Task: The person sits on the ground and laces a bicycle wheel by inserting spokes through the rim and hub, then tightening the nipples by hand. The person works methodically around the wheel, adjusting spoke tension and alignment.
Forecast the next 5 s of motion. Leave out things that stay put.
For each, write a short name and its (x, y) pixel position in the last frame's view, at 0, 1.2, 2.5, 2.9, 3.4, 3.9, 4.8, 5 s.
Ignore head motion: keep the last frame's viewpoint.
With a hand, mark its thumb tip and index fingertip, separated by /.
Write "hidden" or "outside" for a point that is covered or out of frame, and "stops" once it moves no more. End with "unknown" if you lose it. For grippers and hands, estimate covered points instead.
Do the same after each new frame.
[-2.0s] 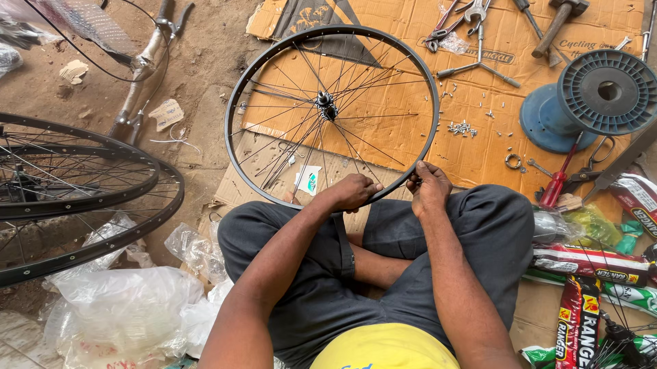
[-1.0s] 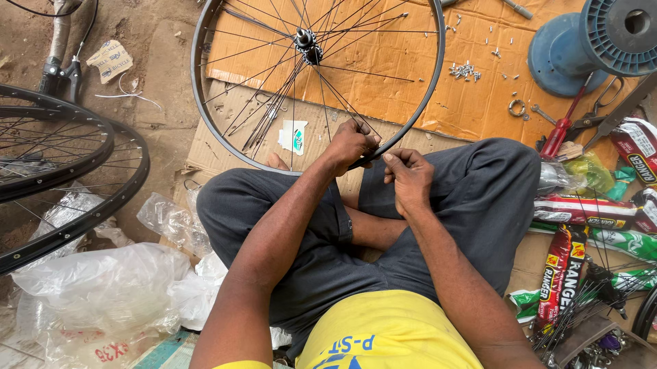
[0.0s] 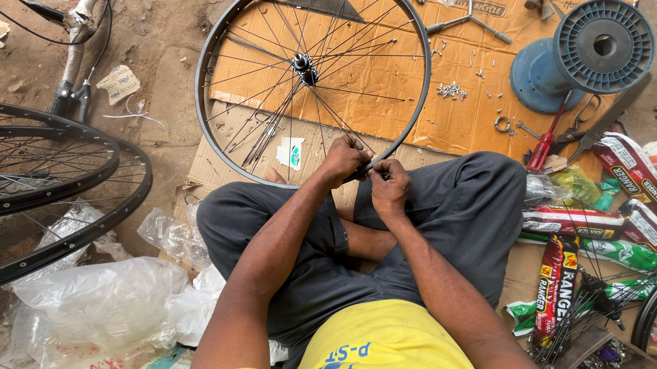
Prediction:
left hand: (370, 150)/(361, 148) (374, 155)/(364, 147) (377, 153)/(366, 161) (378, 159)/(369, 167) (377, 159)/(369, 164) (384, 164)/(375, 169) (345, 57)/(351, 77) (321, 40)/(326, 46)
right hand: (372, 168)/(378, 169) (371, 169)/(375, 168) (378, 176)/(378, 172) (424, 145)/(426, 138) (427, 138)/(427, 130) (430, 130)/(431, 130) (412, 127)/(417, 129) (410, 126)/(415, 128)

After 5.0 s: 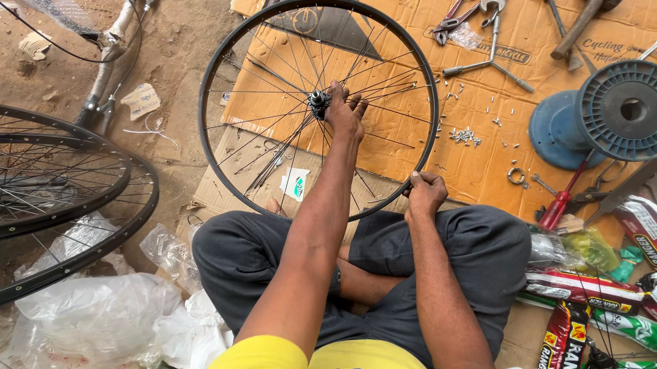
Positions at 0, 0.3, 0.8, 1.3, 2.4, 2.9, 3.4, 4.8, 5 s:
left hand: (332, 85)/(338, 89) (346, 88)/(341, 86) (349, 114)/(348, 109) (366, 142)/(371, 147) (387, 178)/(383, 173) (386, 179)/(381, 178) (388, 178)/(382, 178) (393, 180)/(386, 181) (396, 176)/(385, 185)
right hand: (414, 173)/(418, 175) (411, 173)/(415, 175) (412, 173)/(416, 176) (418, 174)/(418, 175) (392, 194)/(394, 192) stops

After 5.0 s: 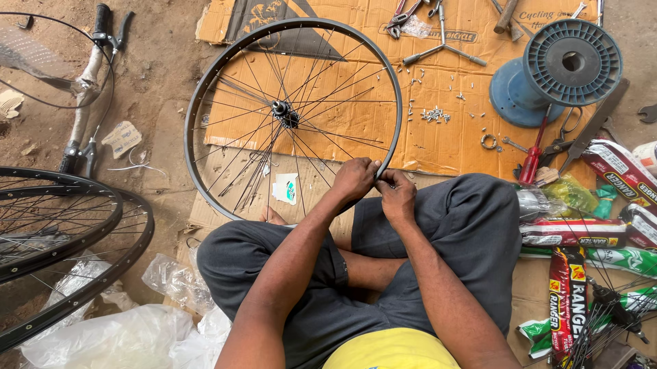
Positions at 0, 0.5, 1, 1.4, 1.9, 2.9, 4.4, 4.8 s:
left hand: (377, 162)/(369, 173) (376, 166)/(373, 171) (379, 164)/(370, 174) (379, 164)/(371, 175) (382, 159)/(372, 169) (382, 163)/(372, 178) (369, 170)/(365, 171) (368, 172)/(363, 172)
right hand: (378, 180)/(379, 177) (380, 179)/(380, 175) (381, 181)/(383, 177) (405, 168)/(406, 161) (426, 146)/(427, 137) (411, 143)/(414, 141) (383, 185)/(386, 178) (375, 188)/(379, 183)

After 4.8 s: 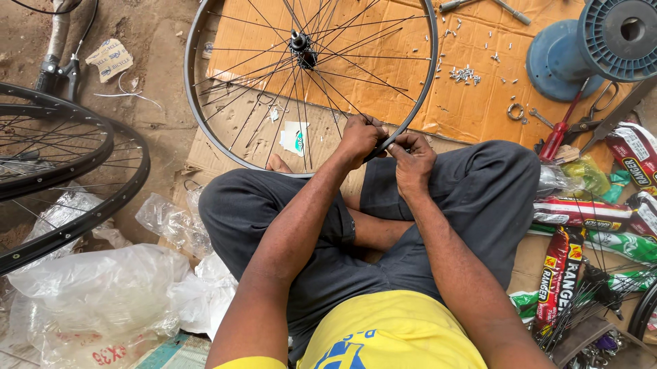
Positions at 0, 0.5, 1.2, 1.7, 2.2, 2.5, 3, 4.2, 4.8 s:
left hand: (385, 127)/(379, 127) (385, 128)/(380, 132) (392, 126)/(383, 137) (395, 129)/(392, 135) (393, 126)/(386, 138) (397, 128)/(394, 134) (398, 125)/(384, 136) (392, 126)/(387, 136) (400, 121)/(386, 133)

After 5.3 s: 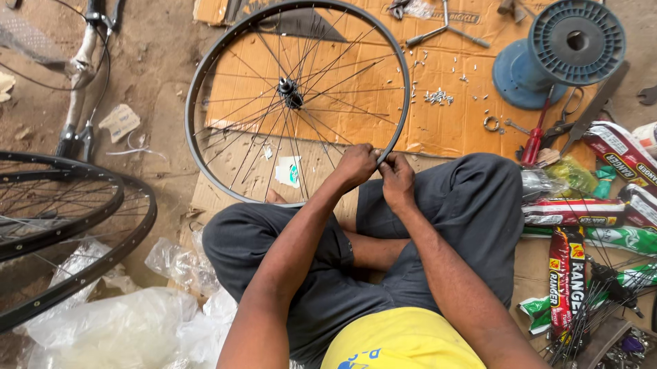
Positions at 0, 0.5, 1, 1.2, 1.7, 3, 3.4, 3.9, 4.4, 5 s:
partly laced black bicycle wheel: (297, 100) (295, 103) (292, 101) (294, 102) (291, 102) (292, 89) (319, 64) (326, 36) (329, 109) (300, 99)
left hand: (379, 149)/(371, 157) (376, 146)/(369, 159) (377, 150)/(377, 159) (375, 146)/(366, 161) (370, 136)/(369, 150) (374, 209)/(370, 206) (340, 147)/(320, 124) (311, 126)/(306, 84) (294, 104)/(295, 78) (290, 107)/(281, 108)
right hand: (381, 162)/(379, 159) (380, 163)/(379, 160) (378, 163)/(378, 160) (378, 162)/(378, 159) (385, 158)/(385, 153) (300, 89)/(305, 87) (328, 57)/(334, 54) (353, 46)/(362, 28) (339, 67)/(345, 54) (317, 82)/(325, 68)

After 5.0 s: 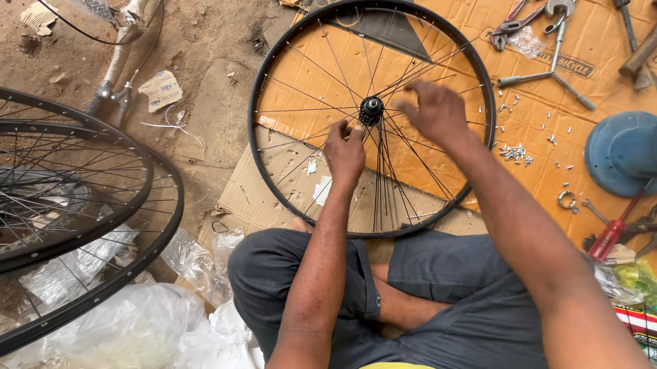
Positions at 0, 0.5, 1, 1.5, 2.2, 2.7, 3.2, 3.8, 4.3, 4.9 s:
left hand: (359, 124)/(347, 119) (362, 133)/(356, 135) (365, 134)/(361, 131) (369, 131)/(363, 128) (366, 139)/(361, 129) (369, 137)/(360, 135) (369, 140)/(360, 134) (377, 141)/(365, 132) (377, 132)/(361, 123) (380, 137)/(367, 129)
right hand: (398, 105)/(411, 89) (525, 109)/(484, 116) (380, 22)/(375, 22) (363, 27)/(359, 21) (463, 100)/(452, 99) (408, 174)/(413, 173) (391, 150)/(396, 152) (380, 133)/(374, 129) (397, 169)/(398, 186) (455, 134)/(464, 133)

